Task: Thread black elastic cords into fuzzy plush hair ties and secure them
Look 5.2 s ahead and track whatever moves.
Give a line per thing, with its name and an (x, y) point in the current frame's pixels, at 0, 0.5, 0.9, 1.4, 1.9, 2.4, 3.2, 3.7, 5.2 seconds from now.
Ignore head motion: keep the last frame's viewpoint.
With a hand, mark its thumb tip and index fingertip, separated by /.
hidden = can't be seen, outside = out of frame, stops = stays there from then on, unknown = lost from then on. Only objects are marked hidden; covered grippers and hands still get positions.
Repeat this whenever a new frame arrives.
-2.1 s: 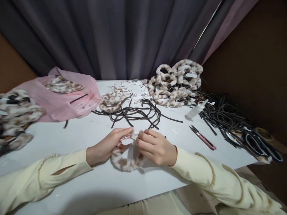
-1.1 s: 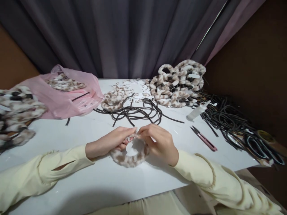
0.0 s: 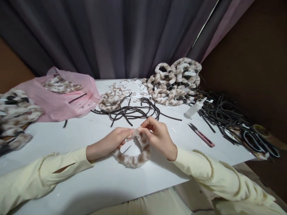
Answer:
spotted plush hair tie: (132, 150) (134, 151) (138, 150) (139, 157) (141, 162) (139, 155) (115, 148) stops
spotted plush hair tie: hidden hidden hidden hidden hidden hidden (128, 99) (141, 117) (125, 120)
left hand: (137, 130)/(129, 140) (136, 131)/(128, 141) (135, 136)/(133, 145) (131, 149)/(126, 152) (130, 151)/(128, 154) (133, 151)/(133, 148) (125, 119)/(123, 117) (131, 134)/(136, 122) (122, 118)/(123, 115)
right hand: (140, 128)/(143, 131) (138, 126)/(144, 129) (135, 129)/(143, 130) (133, 149)/(141, 143) (137, 156)/(134, 143) (137, 151)/(131, 136) (136, 96)/(131, 101) (145, 110)/(133, 103) (125, 131)/(123, 129)

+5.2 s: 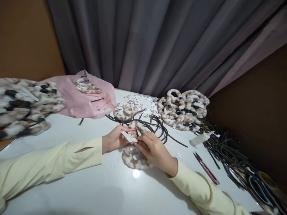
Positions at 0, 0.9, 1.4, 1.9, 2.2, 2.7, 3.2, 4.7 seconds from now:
spotted plush hair tie: (136, 158) (136, 158) (136, 158) (136, 158) (136, 158) (136, 158) (136, 158) (137, 131)
spotted plush hair tie: (138, 133) (141, 142) (140, 145) (140, 146) (142, 143) (139, 143) (138, 145) (134, 124)
bunch of spotted plush hair ties: (126, 112) (125, 116) (133, 117) (143, 124) (152, 131) (147, 129) (141, 135) (139, 123)
left hand: (134, 130)/(136, 127) (137, 133)/(141, 133) (138, 133)/(140, 135) (138, 131)/(139, 131) (136, 132)/(140, 130) (137, 135)/(140, 134) (137, 142)/(140, 147) (139, 154)/(147, 142)
right hand: (137, 143)/(134, 140) (123, 107)/(122, 107) (133, 101)/(135, 104) (143, 105)/(145, 106) (147, 110)/(149, 114) (147, 112)/(146, 116) (137, 131)/(125, 131) unknown

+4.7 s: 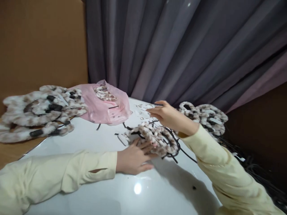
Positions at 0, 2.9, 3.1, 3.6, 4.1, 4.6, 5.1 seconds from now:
spotted plush hair tie: (152, 143) (159, 144) (156, 141) (144, 130) (174, 148) (174, 159) (169, 156)
bunch of spotted plush hair ties: (154, 135) (173, 136) stops
black elastic cord: hidden hidden hidden (234, 146) (187, 172) (189, 181) (178, 177)
left hand: (153, 168)/(160, 156) (144, 155)/(147, 143) (148, 146)/(150, 143) (142, 123)/(147, 126) (174, 137)/(180, 138) (163, 149)/(171, 139) (173, 169)/(167, 161)

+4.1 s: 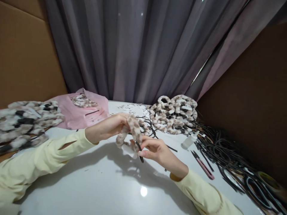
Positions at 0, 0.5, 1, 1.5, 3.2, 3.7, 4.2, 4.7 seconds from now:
spotted plush hair tie: (129, 134) (134, 145) (134, 144) (131, 145) (122, 167) stops
black elastic cord: (140, 152) (146, 160) (141, 159) (149, 162) (142, 159) stops
left hand: (130, 125)/(136, 125) (128, 139)/(135, 128) (139, 154)/(137, 149) (134, 144)/(136, 148) (132, 156)/(136, 155) (134, 150)/(136, 154) (137, 148)/(134, 154) (140, 149)/(134, 153)
right hand: (140, 154)/(142, 156) (151, 141)/(149, 142) (146, 141)/(145, 141) (144, 143)/(143, 143) (139, 151)/(132, 153) (139, 150)/(133, 151) (140, 152)/(135, 154) (143, 150)/(137, 153)

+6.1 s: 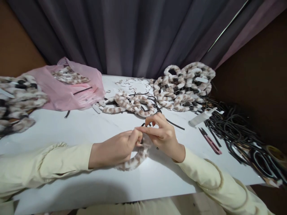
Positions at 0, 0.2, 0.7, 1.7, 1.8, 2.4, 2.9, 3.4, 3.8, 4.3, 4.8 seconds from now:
spotted plush hair tie: (134, 154) (132, 154) (133, 149) (133, 135) (132, 136) (138, 134) (139, 136) (140, 145) (144, 145) (143, 141) (141, 138)
black elastic cord: (148, 128) (145, 129) (145, 130) (143, 129) (142, 129) (140, 127) (139, 135) (148, 144) (161, 136) (142, 137) (140, 133)
left hand: (132, 144)/(138, 146) (131, 144)/(137, 147) (133, 138)/(139, 138) (135, 131)/(135, 129) (136, 128)/(136, 127) (135, 133)/(131, 139) (133, 136)/(134, 140) (134, 141)/(146, 138) (135, 142)/(144, 144) (135, 140)/(143, 142) (141, 143)/(139, 140)
right hand: (149, 126)/(137, 129) (148, 127)/(136, 130) (144, 128)/(135, 130) (140, 131)/(139, 134) (138, 131)/(136, 133) (141, 130)/(144, 141) (143, 136)/(146, 145) (144, 131)/(143, 135) (158, 119)/(153, 114) (142, 142)/(142, 140) (143, 132)/(142, 136)

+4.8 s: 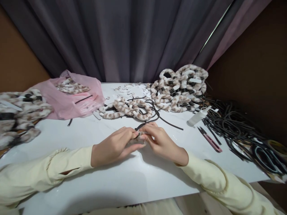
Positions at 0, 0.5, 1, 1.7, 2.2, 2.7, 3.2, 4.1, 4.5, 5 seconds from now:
spotted plush hair tie: (139, 140) (137, 138) (130, 141) (136, 130) (142, 139) (143, 148) (130, 134) (137, 140) (135, 146) (135, 150)
black elastic cord: (138, 135) (137, 132) (134, 129) (134, 136) (139, 135) (140, 146) (133, 128) (136, 140) (142, 132) (149, 143)
left hand: (139, 145)/(137, 142) (136, 133)/(131, 138) (135, 127)/(129, 131) (131, 128)/(127, 136) (135, 132)/(136, 138) (137, 148)/(146, 150) (135, 122)/(133, 128) (137, 136)/(137, 140) (136, 129)/(135, 135) (139, 133)/(138, 131)
right hand: (140, 134)/(140, 138) (148, 134)/(139, 137) (145, 139)/(134, 135) (134, 144)/(141, 154) (145, 127)/(148, 136) (135, 131)/(143, 141) (142, 132)/(137, 131) (134, 145)/(139, 156) (140, 127)/(146, 137) (136, 127)/(140, 135)

